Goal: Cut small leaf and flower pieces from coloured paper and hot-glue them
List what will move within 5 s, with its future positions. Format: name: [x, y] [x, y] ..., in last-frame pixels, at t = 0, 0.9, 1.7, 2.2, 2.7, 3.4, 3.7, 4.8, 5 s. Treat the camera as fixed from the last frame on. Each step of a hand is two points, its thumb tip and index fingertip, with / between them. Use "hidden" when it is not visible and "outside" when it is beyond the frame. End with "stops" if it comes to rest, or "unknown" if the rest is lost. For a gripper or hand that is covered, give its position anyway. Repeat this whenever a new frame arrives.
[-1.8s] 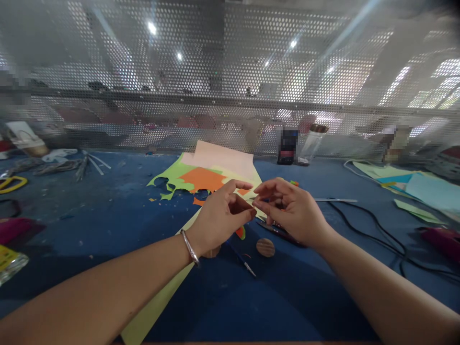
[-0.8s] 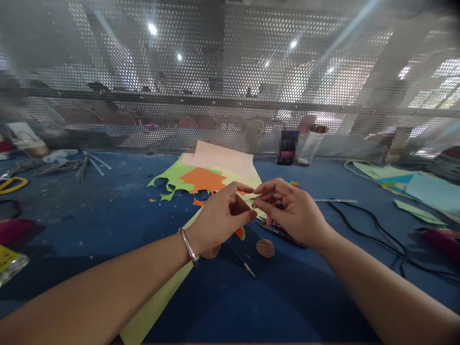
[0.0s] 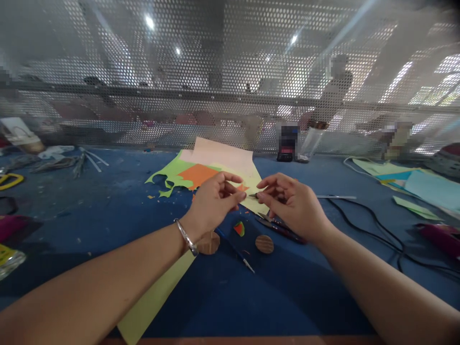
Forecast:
thin blue paintbrush: [238, 253] hidden [257, 182] [249, 195] [255, 203] [258, 211] stops
short curly pale yellow paper strip: [243, 190] [233, 174] [226, 170] [239, 192] [237, 205] [238, 214] [237, 216] stops
left hand: [248, 195]/[242, 184] [237, 178]/[232, 175] [232, 175]/[227, 175] [246, 196]/[240, 194] [242, 182]/[242, 202] [250, 204]/[241, 215] [250, 208]/[245, 210] [249, 212]/[244, 210] [248, 212]/[243, 209]
right hand: [256, 197]/[257, 193] [251, 251]/[252, 252] [277, 202]/[280, 202] [274, 209]/[276, 209] [274, 213]/[277, 214] [275, 217]/[279, 219] [274, 217]/[276, 219] [269, 219]/[272, 223] [266, 219]/[269, 223]

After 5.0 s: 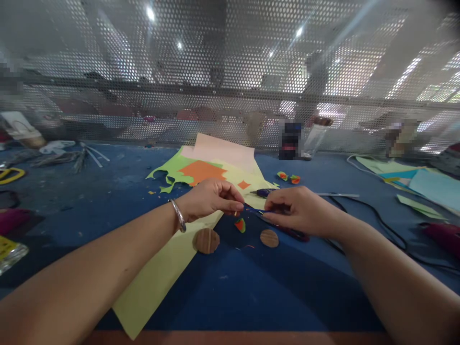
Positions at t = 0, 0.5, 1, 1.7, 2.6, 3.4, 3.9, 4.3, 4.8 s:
short curly pale yellow paper strip: [236, 213] [241, 202] [239, 214] [238, 212] [237, 207] [238, 206] [240, 212] [241, 216] [243, 214]
left hand: [249, 208]/[243, 205] [247, 208]/[243, 201] [243, 210]/[240, 214] [244, 214]/[246, 206] [245, 191]/[245, 191] [247, 199]/[248, 190] [247, 208]/[252, 196] [249, 213]/[253, 199] [251, 207]/[250, 199]

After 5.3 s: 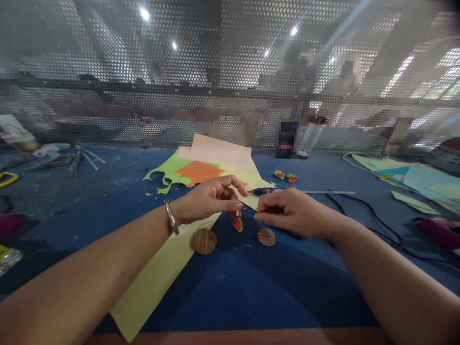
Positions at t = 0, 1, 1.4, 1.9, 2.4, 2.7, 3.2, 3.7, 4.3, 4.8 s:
thin blue paintbrush: [252, 210] [250, 212] [249, 210] [248, 208] [249, 201] [253, 206] [251, 198] [250, 198] [251, 213] [256, 239]
short curly pale yellow paper strip: [238, 213] hidden hidden hidden [228, 192] [230, 194] [229, 188] [227, 187] [238, 198] [245, 199]
left hand: [246, 206]/[246, 197] [244, 214]/[236, 208] [244, 210]/[241, 207] [240, 206]/[235, 204] [231, 192]/[225, 190] [231, 188]/[226, 183] [230, 187]/[225, 181] [229, 185]/[222, 182] [240, 196]/[235, 191] [246, 200]/[240, 195]
right hand: [256, 219]/[267, 224] [253, 221]/[264, 222] [254, 216]/[267, 221] [253, 214]/[268, 223] [259, 209]/[271, 220] [261, 211]/[276, 219] [260, 206]/[273, 215] [259, 205]/[273, 215] [255, 221]/[276, 231] [251, 202]/[251, 206]

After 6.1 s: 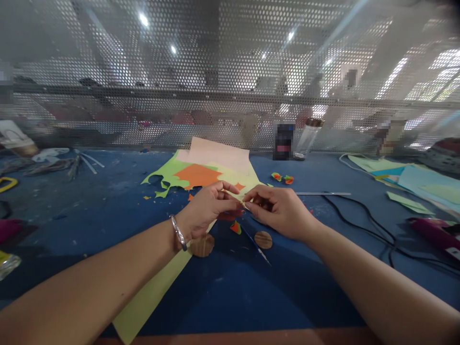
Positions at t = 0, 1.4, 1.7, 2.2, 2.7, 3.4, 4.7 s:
orange and green paper flower piece: [236, 227] hidden [233, 207] [241, 204] [242, 202] [246, 202] [242, 205]
short curly pale yellow paper strip: [244, 204] [245, 214] [240, 219] stops
straight pale yellow paper strip: [232, 195] [216, 192] [221, 192] [231, 194] hidden hidden hidden
left hand: [249, 203]/[238, 194] [231, 223]/[228, 224] [230, 209]/[226, 212] [242, 206]/[238, 196] [246, 204]/[241, 199] [247, 211]/[244, 200] [240, 208]/[238, 208]
right hand: [248, 207]/[244, 207] [252, 216]/[248, 218] [253, 216]/[251, 219] [244, 205]/[245, 211] [247, 204]/[247, 209] [250, 205]/[249, 209] [250, 208]/[247, 210]

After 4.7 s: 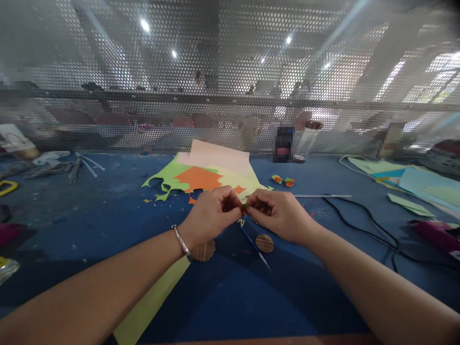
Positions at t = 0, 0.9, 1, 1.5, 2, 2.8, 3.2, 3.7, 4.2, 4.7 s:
orange and green paper flower piece: [244, 208] [243, 215] [242, 220] [241, 231] [251, 202] stops
left hand: [242, 211]/[240, 211] [244, 209]/[237, 205] [244, 213]/[237, 208] [244, 216]/[245, 217] [234, 197]/[242, 200] [236, 200]/[247, 198] [237, 200]/[246, 200] [236, 201]/[246, 197] [237, 202]/[247, 199] [247, 207]/[247, 195]
right hand: [252, 211]/[248, 213] [251, 218]/[244, 216] [251, 222]/[241, 216] [249, 234]/[241, 230] [256, 208]/[251, 201] stops

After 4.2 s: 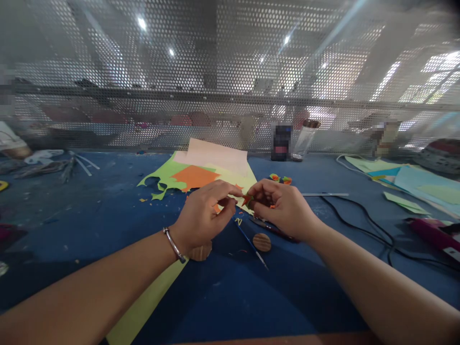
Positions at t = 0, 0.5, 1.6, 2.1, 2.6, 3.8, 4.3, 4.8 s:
left hand: [233, 202]/[243, 198] [243, 206]/[244, 194] [244, 204]/[242, 199] [236, 196]/[237, 189] [242, 207]/[243, 190] [242, 212]/[239, 186] stops

